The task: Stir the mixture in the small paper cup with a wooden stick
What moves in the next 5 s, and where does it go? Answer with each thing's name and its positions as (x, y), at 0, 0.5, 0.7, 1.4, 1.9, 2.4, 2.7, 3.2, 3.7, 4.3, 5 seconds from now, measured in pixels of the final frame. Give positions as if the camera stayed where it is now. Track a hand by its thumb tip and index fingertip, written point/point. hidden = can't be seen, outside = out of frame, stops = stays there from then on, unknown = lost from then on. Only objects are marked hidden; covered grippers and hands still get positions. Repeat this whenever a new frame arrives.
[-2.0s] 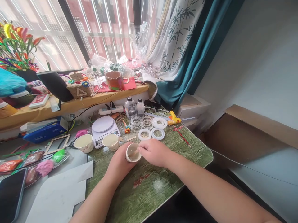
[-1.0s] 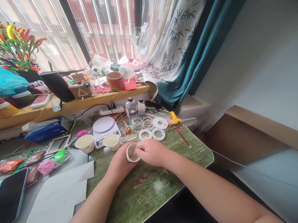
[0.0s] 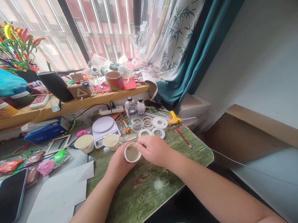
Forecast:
wooden stirring stick: (135, 147) (135, 154) (135, 150) (134, 153) (133, 152) (136, 147) (137, 148) (134, 154) (135, 150) (134, 153) (134, 150)

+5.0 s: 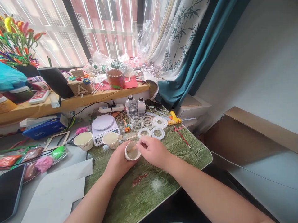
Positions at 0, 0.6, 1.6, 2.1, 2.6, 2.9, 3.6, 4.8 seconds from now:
left hand: (137, 155)/(137, 147) (136, 158)/(137, 151) (137, 161)/(134, 156) (136, 160)/(134, 156) (137, 159)/(134, 155) (137, 160)/(135, 155) (140, 165)/(137, 154) (137, 157)/(136, 149)
right hand: (138, 147)/(142, 151) (139, 148)/(143, 152) (138, 148)/(143, 154) (136, 151)/(140, 157) (136, 150)/(141, 157) (138, 150)/(144, 157) (140, 154)/(146, 158) (140, 148)/(147, 154)

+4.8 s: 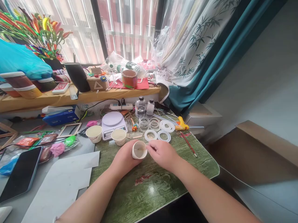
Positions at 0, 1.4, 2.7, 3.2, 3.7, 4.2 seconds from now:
small white paper cup: (139, 150) (140, 151) (142, 154) (144, 154) (143, 155) (140, 152)
left hand: (143, 156)/(143, 148) (143, 156)/(144, 148) (146, 164)/(144, 154) (146, 164)/(145, 153) (145, 164)/(143, 154) (142, 157)/(144, 150)

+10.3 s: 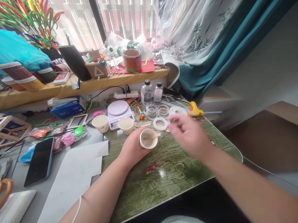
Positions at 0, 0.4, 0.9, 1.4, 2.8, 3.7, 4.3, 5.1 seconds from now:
wooden stirring stick: (154, 136) (153, 135) (151, 135) (152, 134) (149, 140) (149, 138) (149, 136) (152, 136)

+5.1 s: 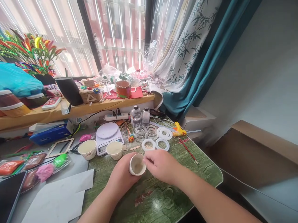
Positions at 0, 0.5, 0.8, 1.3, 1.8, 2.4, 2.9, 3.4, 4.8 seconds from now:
right hand: (145, 160)/(151, 166) (145, 160)/(152, 166) (146, 157)/(151, 163) (145, 160)/(151, 166) (145, 159)/(150, 165) (149, 153)/(152, 161) (147, 162)/(153, 169) (150, 152)/(153, 160) (152, 151)/(154, 159)

